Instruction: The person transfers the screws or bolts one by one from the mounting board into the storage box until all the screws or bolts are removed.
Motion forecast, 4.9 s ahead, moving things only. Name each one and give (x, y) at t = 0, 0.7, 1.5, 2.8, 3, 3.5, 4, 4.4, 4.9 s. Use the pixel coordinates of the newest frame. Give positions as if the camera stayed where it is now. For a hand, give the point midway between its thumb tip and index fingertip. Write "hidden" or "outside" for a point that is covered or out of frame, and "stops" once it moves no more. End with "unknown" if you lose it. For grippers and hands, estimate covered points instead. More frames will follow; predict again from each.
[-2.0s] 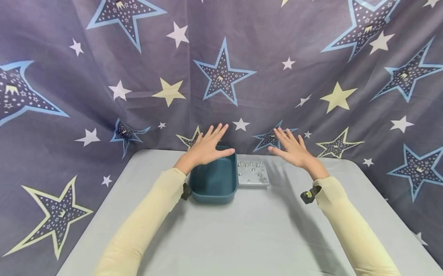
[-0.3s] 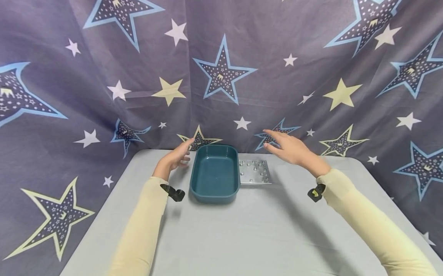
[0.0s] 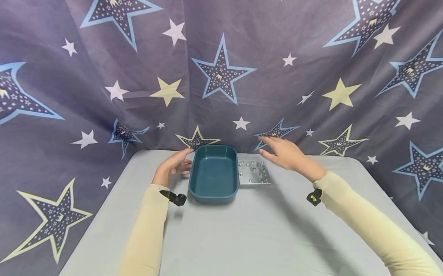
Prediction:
left hand: (186, 150) (190, 162) stops
right hand: (253, 144) (247, 159) (246, 167) (244, 180) stops

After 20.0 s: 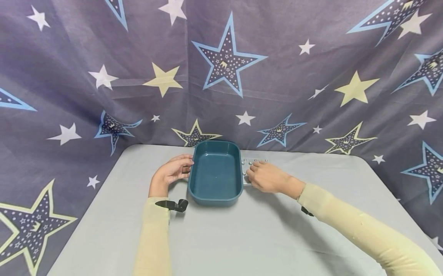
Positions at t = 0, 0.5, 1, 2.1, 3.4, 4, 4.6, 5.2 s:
small metal screw: hidden hidden hidden (233, 147) (212, 152) (205, 160) (204, 164) (202, 169)
right hand: (246, 178) (245, 176) (243, 166) (229, 142) (209, 149) (201, 158) (200, 161) (198, 166)

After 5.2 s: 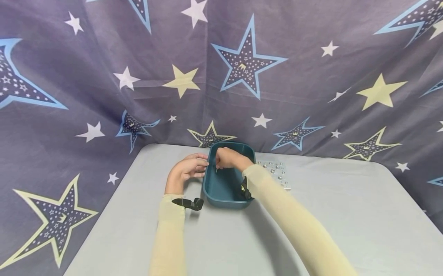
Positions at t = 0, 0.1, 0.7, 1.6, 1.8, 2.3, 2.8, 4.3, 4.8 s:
right hand: (212, 167) (212, 167) (212, 167) (212, 167) (211, 167) (212, 167) (211, 168) (259, 164) (270, 175)

